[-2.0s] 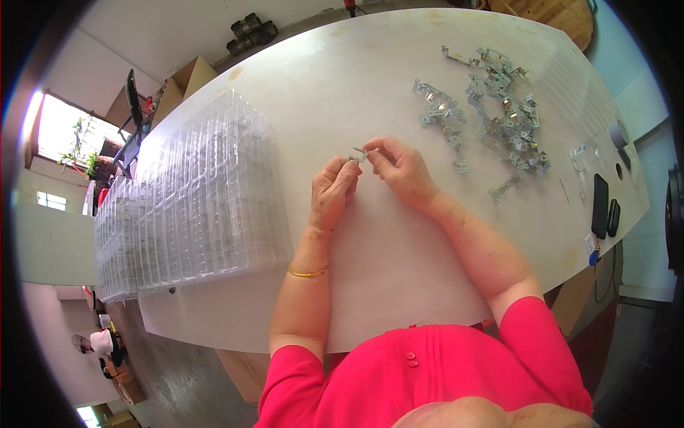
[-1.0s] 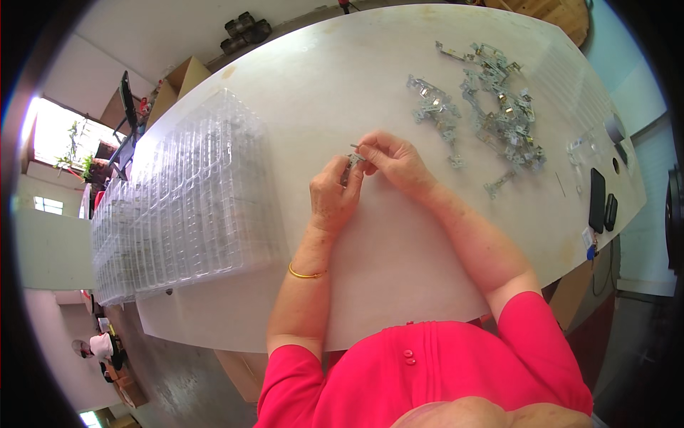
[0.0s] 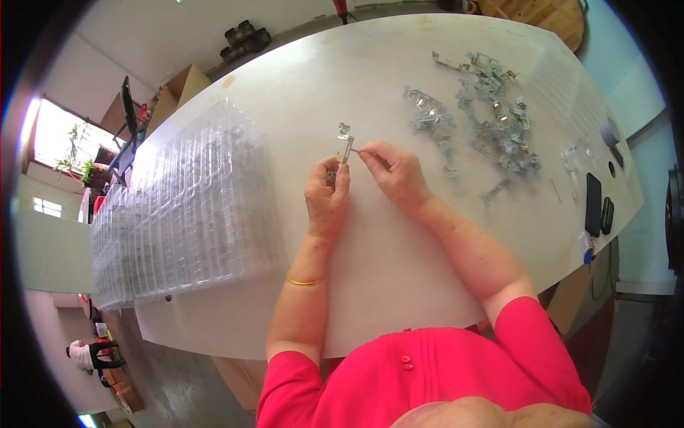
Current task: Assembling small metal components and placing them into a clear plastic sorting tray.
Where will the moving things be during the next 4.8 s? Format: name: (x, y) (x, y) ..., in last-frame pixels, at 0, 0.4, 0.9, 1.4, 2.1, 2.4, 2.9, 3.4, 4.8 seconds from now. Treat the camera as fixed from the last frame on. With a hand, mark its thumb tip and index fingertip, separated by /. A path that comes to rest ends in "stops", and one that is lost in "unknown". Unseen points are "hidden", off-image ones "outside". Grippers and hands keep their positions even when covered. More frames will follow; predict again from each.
thin metal pin: (356, 151) (355, 155) (363, 144) (367, 137) (380, 126) (382, 127) (385, 128) (387, 139) (357, 160)
small metal bracket: (346, 150) (349, 153) (343, 151) (359, 162) (350, 154) (361, 147) (133, 205) (126, 205) hidden
left hand: (344, 166)/(339, 162) (347, 169)/(340, 162) (337, 167)/(336, 165) (347, 173)/(348, 172) (348, 168)/(341, 164) (352, 168)/(343, 163) (133, 222)/(134, 218) (127, 206)/(129, 214) (140, 182)/(140, 183)
right hand: (364, 157)/(364, 152) (362, 162)/(362, 159) (367, 152)/(368, 153) (372, 144)/(367, 145) (383, 133)/(378, 132) (390, 132)/(385, 130) (390, 135)/(384, 135) (391, 144)/(387, 144) (363, 163)/(363, 161)

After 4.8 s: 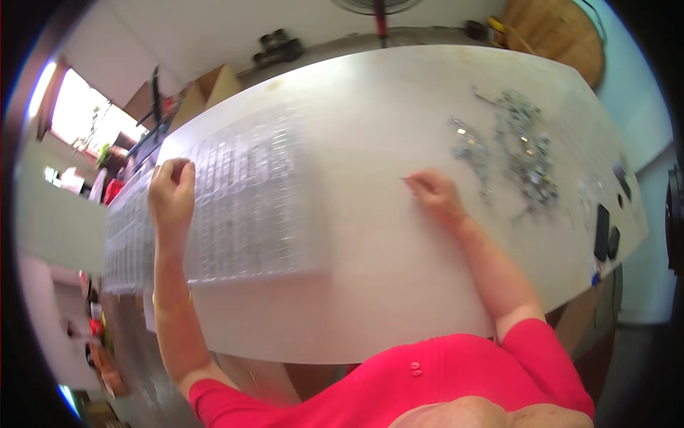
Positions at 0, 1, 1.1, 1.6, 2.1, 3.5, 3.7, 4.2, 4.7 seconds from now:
thin metal pin: (405, 179) hidden hidden hidden hidden (374, 225) (374, 224) (395, 194) (415, 164)
small metal bracket: hidden hidden hidden (452, 135) (434, 141) (432, 170) (432, 171) (446, 140) (387, 178)
small metal bracket: hidden hidden hidden (493, 140) (463, 144) (472, 160) stops
left hand: (188, 165)/(186, 166) (471, 153)/(471, 143) (464, 150)/(467, 142) (438, 122)/(437, 125) (416, 136)/(416, 136) (421, 159)/(420, 148) (422, 170)/(429, 161) (437, 151)/(437, 139) (384, 173)/(386, 178)
right hand: (411, 182)/(410, 181) (382, 222)/(373, 219) (382, 222)/(373, 219) (385, 222)/(376, 221) (386, 224)/(379, 222) (385, 224)/(383, 224) (383, 224)/(378, 222) (391, 213)/(388, 211) (418, 171)/(417, 170)

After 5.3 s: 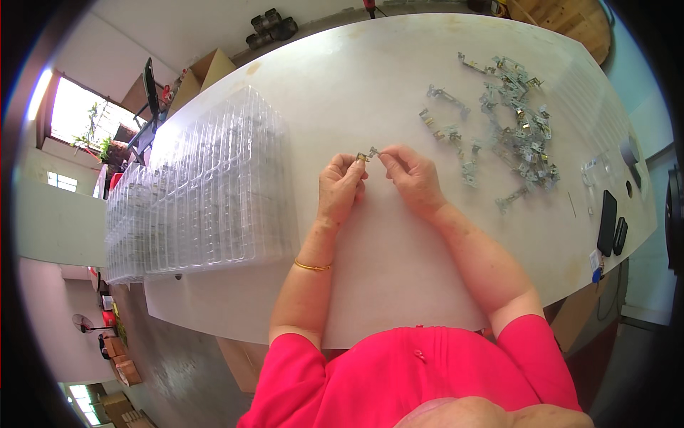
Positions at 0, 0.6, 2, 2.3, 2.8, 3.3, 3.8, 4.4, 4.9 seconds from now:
thin metal pin: (377, 152) (373, 155) (375, 153) (373, 155) (377, 155) (380, 154) (397, 136) (375, 153) (370, 159)
small metal bracket: (362, 158) (363, 165) (358, 158) (360, 163) (372, 171) (368, 167) (369, 158) (351, 163) (358, 162)
left hand: (360, 158)/(361, 165) (365, 165)/(362, 170) (354, 160)/(354, 166) (358, 161)/(356, 168) (370, 169)/(368, 174) (367, 166)/(365, 173) (353, 158)/(371, 155) (347, 158)/(360, 164) (354, 163)/(365, 170)
right hand: (384, 158)/(383, 158) (381, 162)/(379, 155) (382, 160)/(383, 159) (385, 159)/(380, 155) (386, 159)/(380, 165) (387, 159)/(383, 162) (403, 142)/(396, 145) (381, 158)/(377, 162) (378, 162)/(376, 166)

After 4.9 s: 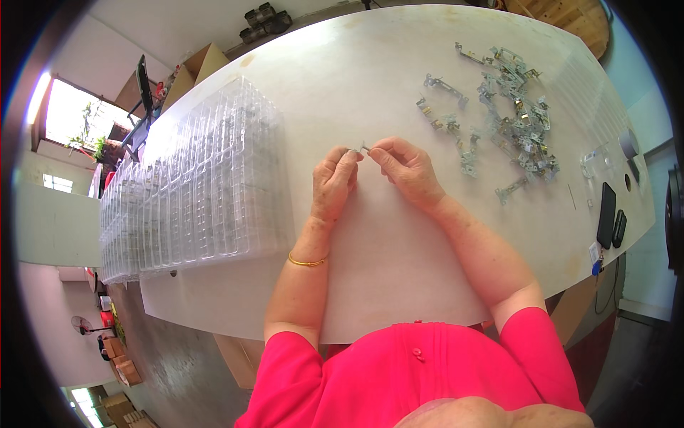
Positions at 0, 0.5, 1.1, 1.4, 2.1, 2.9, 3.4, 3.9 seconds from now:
thin metal pin: (367, 149) (367, 149) (369, 150) (376, 146) (367, 146) (374, 152) (373, 144) (387, 131)
small metal bracket: (354, 152) (355, 152) (362, 159) (368, 161) (353, 155) (377, 164) (362, 160) (374, 150)
left hand: (350, 153)/(361, 160) (350, 153)/(361, 161) (368, 160)/(364, 166) (373, 164)/(369, 168) (346, 151)/(360, 161) (375, 168)/(374, 172) (368, 161)/(361, 166) (365, 165)/(373, 152)
right hand: (374, 152)/(372, 156) (375, 153)/(373, 153) (375, 155)/(373, 154) (378, 151)/(379, 148) (375, 150)/(372, 149) (389, 151)/(374, 157) (381, 145)/(374, 142) (391, 135)/(385, 136)

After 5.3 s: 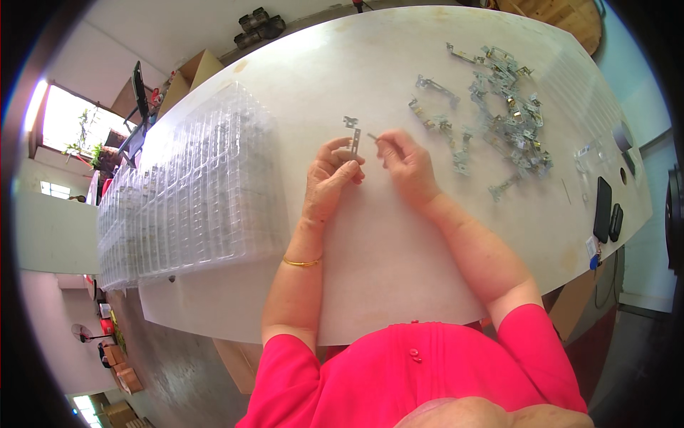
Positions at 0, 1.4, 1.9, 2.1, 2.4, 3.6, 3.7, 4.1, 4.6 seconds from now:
thin metal pin: (373, 137) (394, 122) (393, 124) (391, 125) (390, 128) hidden hidden hidden (366, 161)
small metal bracket: (354, 140) (360, 132) (149, 246) (151, 240) (157, 220) hidden hidden hidden hidden
small metal bracket: (426, 119) (426, 119) (426, 119) (426, 119) (426, 119) (426, 119) (435, 122) (419, 120) (348, 132)
left hand: (354, 161)/(351, 139) (350, 159)/(338, 151) (140, 234)/(141, 233) (144, 232)/(145, 235) (156, 226)/(157, 230) (400, 117)/(417, 112) (404, 118)/(417, 113) (399, 126)/(399, 118) (333, 135)/(346, 121)
right hand: (379, 146)/(380, 146) (400, 129)/(394, 128) (397, 133)/(392, 132) (396, 135)/(391, 134) (396, 135)/(390, 134) (349, 196)/(336, 195) (349, 196)/(337, 196) (345, 198)/(332, 198) (372, 163)/(369, 164)

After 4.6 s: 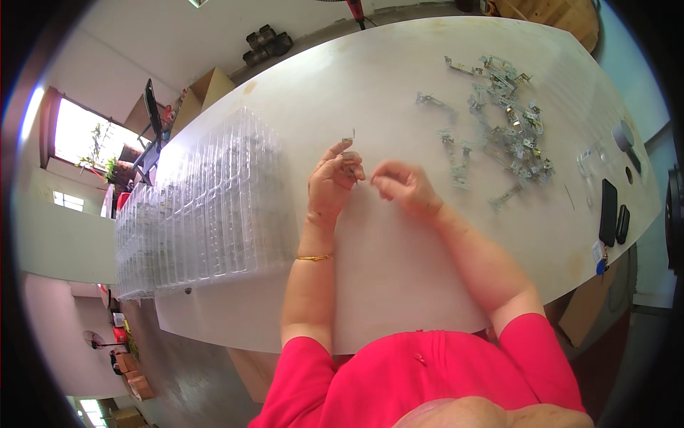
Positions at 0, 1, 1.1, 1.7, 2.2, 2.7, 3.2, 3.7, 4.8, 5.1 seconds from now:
thin metal pin: (370, 180) (374, 154) (375, 153) (376, 154) (378, 150) (376, 150) (375, 153) (391, 143) (391, 144) (377, 151)
small metal bracket: (351, 153) (361, 161) (364, 161) (364, 163) (371, 165) (360, 154) (374, 165) (381, 173) (361, 155) (341, 163)
left hand: (339, 155)/(350, 141) (367, 159)/(368, 158) (368, 160)/(367, 159) (368, 162)/(366, 158) (376, 167)/(371, 162) (355, 155)/(363, 159) (373, 165)/(374, 162) (385, 175)/(380, 171) (356, 156)/(366, 144) (343, 156)/(355, 165)
right hand: (376, 181)/(373, 182) (385, 158)/(385, 162) (386, 159)/(384, 162) (383, 160)/(382, 152) (383, 157)/(381, 151) (382, 156)/(379, 157) (391, 159)/(380, 155) (391, 152)/(389, 156) (396, 146)/(389, 149) (384, 156)/(379, 157)

